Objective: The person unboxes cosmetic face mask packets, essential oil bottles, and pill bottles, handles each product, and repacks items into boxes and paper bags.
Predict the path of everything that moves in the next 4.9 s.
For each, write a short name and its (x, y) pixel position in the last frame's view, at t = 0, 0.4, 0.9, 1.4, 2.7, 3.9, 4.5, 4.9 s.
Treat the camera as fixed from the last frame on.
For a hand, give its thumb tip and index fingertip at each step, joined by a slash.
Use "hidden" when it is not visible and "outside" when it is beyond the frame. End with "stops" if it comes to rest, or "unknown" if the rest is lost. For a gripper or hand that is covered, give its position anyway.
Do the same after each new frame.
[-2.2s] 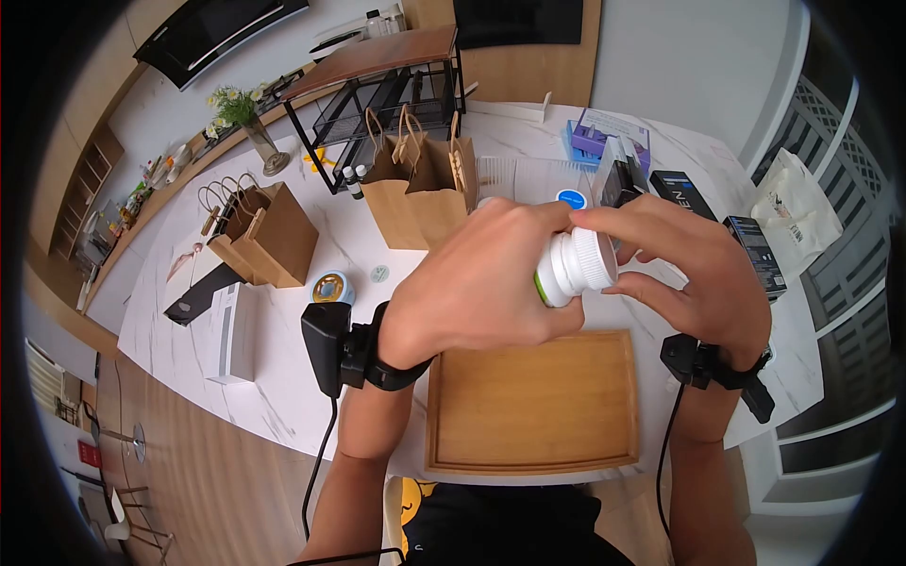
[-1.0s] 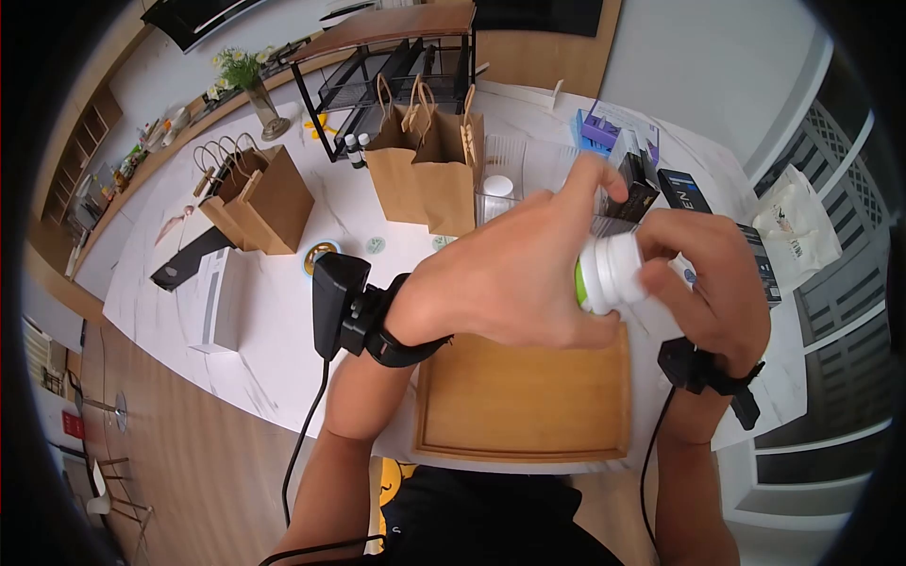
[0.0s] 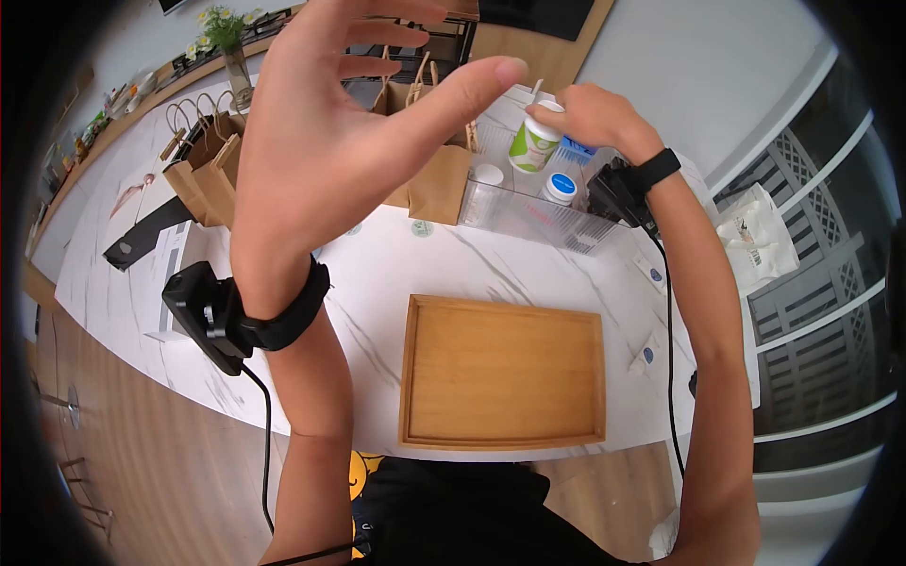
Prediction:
white pill bottle with lime green label: (535, 141) (531, 181) (522, 202) stops
GNC selenium bottle: (483, 195) (483, 195) (483, 195) (480, 202) (636, 238) (629, 241) (676, 438) (677, 468)
white selenium bottle cap: (487, 174) (487, 174) hidden hidden (668, 186) hidden (654, 262) (654, 262)
left hand: (514, 79)/outside (531, 92)/outside (529, 99)/(480, 31) (567, 138)/(519, 51) (651, 283)/(651, 218) (654, 287)/(665, 251) (697, 412)/(696, 346) (702, 446)/(657, 408)
right hand: (530, 113)/(570, 119) (525, 147)/(569, 153) (482, 181)/(481, 164) (496, 185)/(486, 163) (662, 177)/(683, 213) (712, 221)/(702, 162) (757, 230)/(685, 183) (656, 226)/(653, 227)

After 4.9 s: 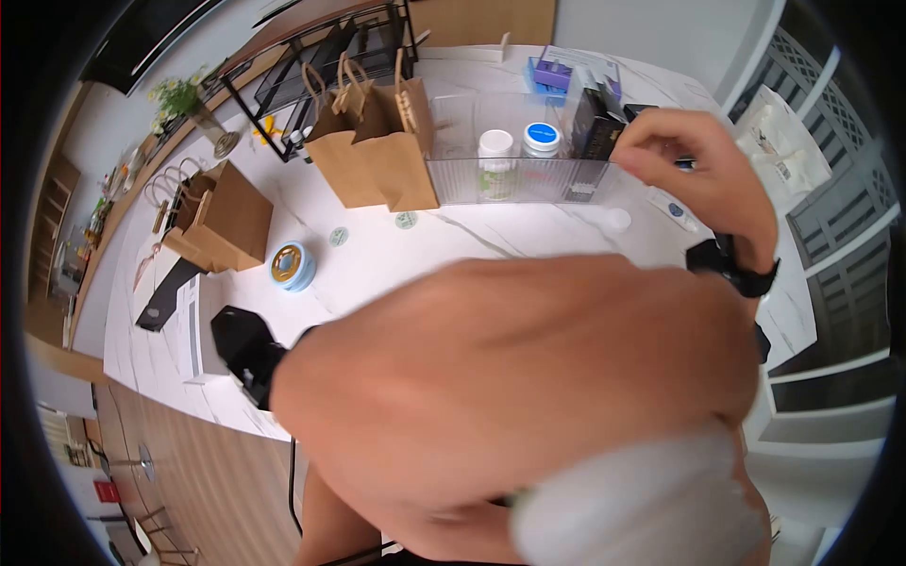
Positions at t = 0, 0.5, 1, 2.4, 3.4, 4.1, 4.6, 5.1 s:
GNC selenium bottle: (637, 509) (313, 136) (538, 187) (554, 172) (433, 134) (449, 166) stops
white selenium bottle cap: (617, 219) (620, 217) (618, 153) (585, 158) (440, 105) (449, 148) stops
Farmstay face mask box: (592, 134) (592, 134) (592, 134) (592, 134) (592, 134) (592, 134) (573, 113) (643, 134)
left hand: (635, 513)/(584, 439) (407, 238)/(398, 69) (562, 233)/(533, 161) (584, 226)/(554, 210) (365, 71)/(343, 46) (382, 77)/(358, 53) (427, 93)/(396, 62) (545, 209)/(545, 140)
right hand: (625, 156)/(629, 158) (617, 234)/(632, 210) (620, 201)/(603, 125) (585, 161)/(556, 129) (427, 119)/(433, 93) (499, 55)/(515, 43) (601, 94)/(626, 67) (718, 61)/(705, 38)

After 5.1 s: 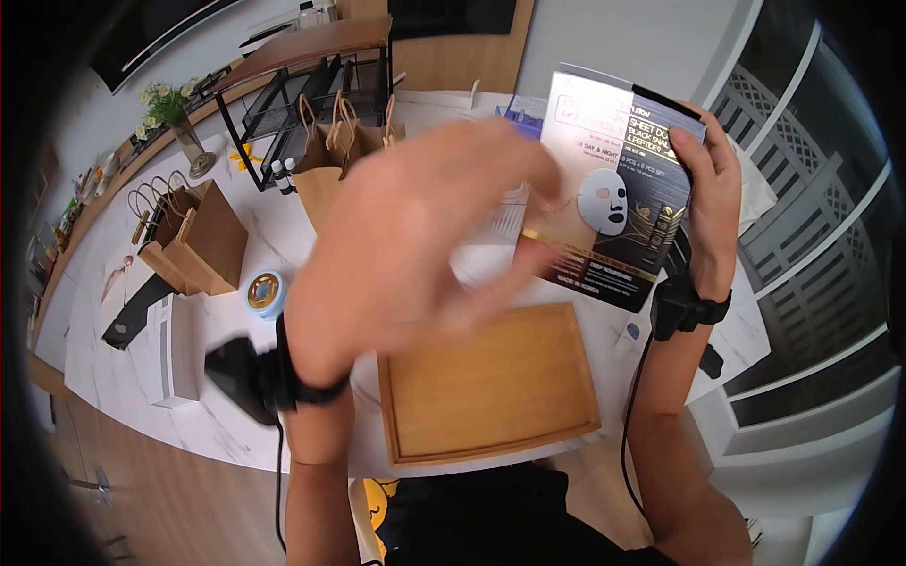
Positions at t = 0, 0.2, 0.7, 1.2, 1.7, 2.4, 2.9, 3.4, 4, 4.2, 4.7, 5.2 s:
Farmstay face mask box: (609, 191) (617, 204) (619, 299) (479, 306) (489, 302) (479, 286) (477, 285) (478, 286) (480, 291) (477, 310) (485, 352) (478, 340)
left hand: (535, 245)/(540, 195) (618, 390)/(634, 368) (543, 291)/(523, 254) (457, 338)/(444, 288) (456, 348)/(446, 296) (449, 321)/(427, 274) (449, 324)/(429, 276) (452, 325)/(429, 275) (451, 325)/(423, 274) (463, 358)/(410, 265) (464, 343)/(430, 285) (440, 409)/(441, 306)
right hand: (670, 124)/(662, 102) (661, 138)/(654, 113) (645, 218)/(626, 203) (535, 334)/(520, 306) (532, 329)/(524, 301) (531, 335)/(523, 297) (537, 331)/(527, 299) (536, 330)/(526, 299) (536, 329)/(526, 296) (537, 366)/(519, 313) (520, 408)/(495, 352) (529, 422)/(488, 354)

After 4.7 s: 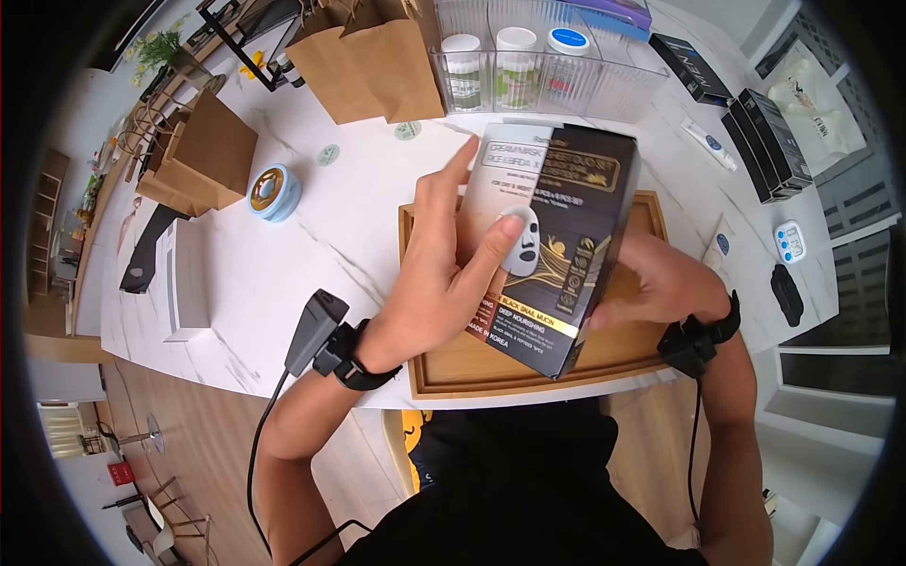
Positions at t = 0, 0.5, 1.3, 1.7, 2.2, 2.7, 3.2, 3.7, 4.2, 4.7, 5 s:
Farmstay face mask box: (545, 243) (533, 225) (522, 205) (481, 199) (500, 175) (513, 174) (539, 201) (536, 203) (525, 219) (495, 213) (516, 191)
left hand: (513, 228)/(465, 148) (465, 335)/(481, 178) (517, 302)/(464, 135) (447, 274)/(462, 153) (506, 226)/(476, 167) (505, 237)/(473, 161) (545, 291)/(467, 150) (536, 343)/(449, 152) (539, 335)/(461, 169) (508, 341)/(480, 197) (505, 260)/(473, 160)
right hand: (589, 331)/(558, 246) (601, 354)/(549, 247) (622, 351)/(564, 212) (601, 316)/(569, 182) (596, 236)/(601, 138) (593, 248)/(583, 184) (604, 316)/(583, 201) (598, 335)/(569, 191) (595, 340)/(559, 209) (593, 301)/(570, 188) (585, 330)/(557, 200)

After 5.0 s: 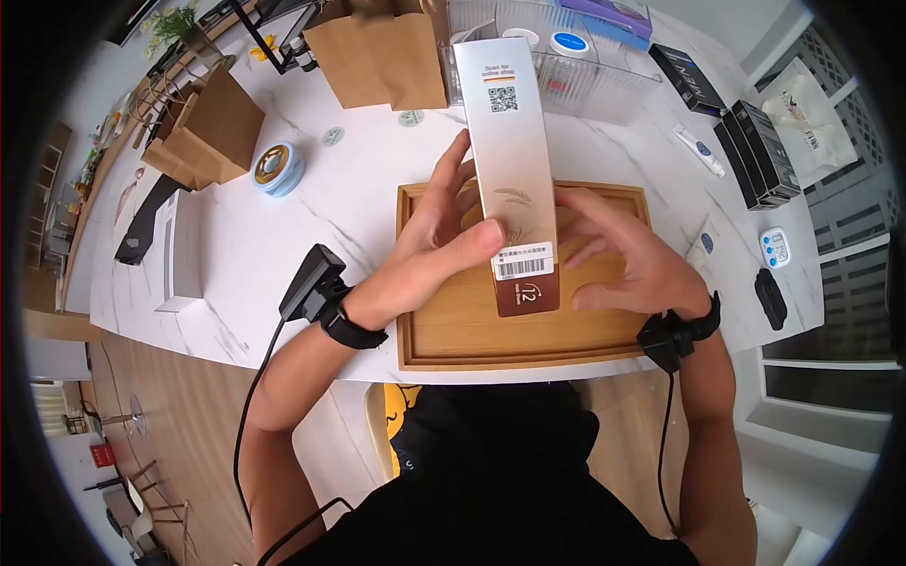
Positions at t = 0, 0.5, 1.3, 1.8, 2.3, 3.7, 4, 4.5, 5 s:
Farmstay face mask box: (510, 173) (508, 173) (509, 172) (510, 173) (510, 172) (507, 143) (508, 144) (584, 174) (732, 85)
left hand: (496, 227)/(471, 146) (492, 222)/(470, 143) (490, 223)/(470, 148) (492, 222)/(471, 145) (491, 221)/(471, 145) (462, 168)/(459, 122) (482, 180)/(465, 129) (507, 214)/(497, 141) (489, 198)/(491, 148)
right hand: (569, 306)/(547, 184) (568, 305)/(548, 190) (571, 306)/(549, 189) (573, 308)/(550, 191) (574, 310)/(550, 190) (578, 221)/(568, 178) (574, 227)/(570, 184) (633, 187)/(633, 149) (756, 108)/(760, 113)

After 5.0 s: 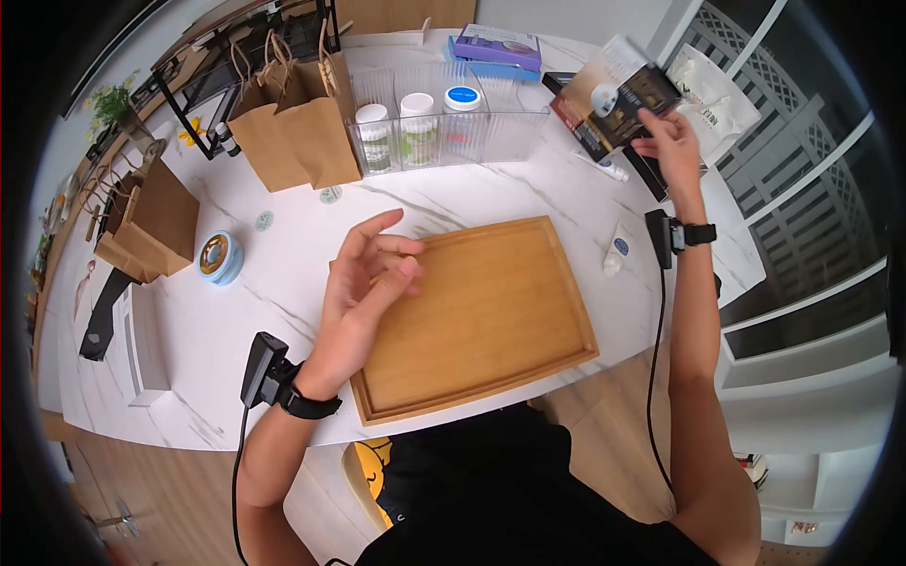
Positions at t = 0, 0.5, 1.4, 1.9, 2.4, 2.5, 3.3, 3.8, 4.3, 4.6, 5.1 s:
Farmstay face mask box: (613, 99) (567, 85) (557, 75) stops
wooden tray: (470, 317) (470, 317) (470, 317) (462, 314) (442, 285) (442, 280) (433, 254) stops
Life-Space bottle with blue-topped lid: (462, 120) (462, 120) (462, 120) (462, 120) (462, 120) (462, 120) (462, 120) (462, 120) (458, 117) (470, 63) (416, 259)
left hand: (406, 262)/(402, 215) (415, 274)/(418, 233) (409, 269)/(406, 251) (352, 269)/(341, 251) (340, 256)/(317, 280) (342, 253)/(324, 281) (340, 225)/(324, 264) (399, 281)/(368, 301) (403, 279)/(373, 296) (402, 263)/(370, 234) (433, 295)/(409, 226)
right hand: (643, 109)/(651, 112) (588, 87)/(600, 83) (577, 167)/(572, 170) (540, 229)/(543, 223) (542, 226)/(565, 238) (537, 226)/(561, 240) (553, 181)/(576, 203) (482, 87)/(493, 81) (464, 105)/(477, 80) (489, 80)/(503, 46) (457, 266)/(449, 217)

